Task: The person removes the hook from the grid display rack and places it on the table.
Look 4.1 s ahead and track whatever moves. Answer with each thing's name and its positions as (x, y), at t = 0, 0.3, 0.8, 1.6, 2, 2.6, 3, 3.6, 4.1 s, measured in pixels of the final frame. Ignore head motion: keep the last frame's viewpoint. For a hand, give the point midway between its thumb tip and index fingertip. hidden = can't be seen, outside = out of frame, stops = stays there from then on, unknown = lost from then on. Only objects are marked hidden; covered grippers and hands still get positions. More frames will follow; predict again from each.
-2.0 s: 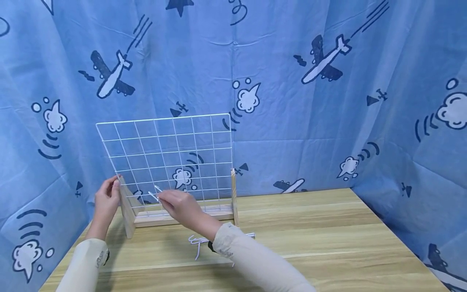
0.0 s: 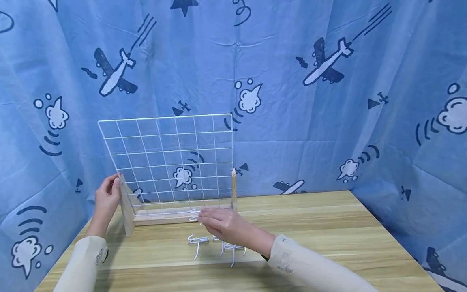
white metal display hook: (196, 215) (201, 220) (206, 230) (206, 244) (206, 248) stops
right hand: (208, 222) (214, 228) (221, 238) (218, 248) (220, 249) (217, 259) (215, 260) stops

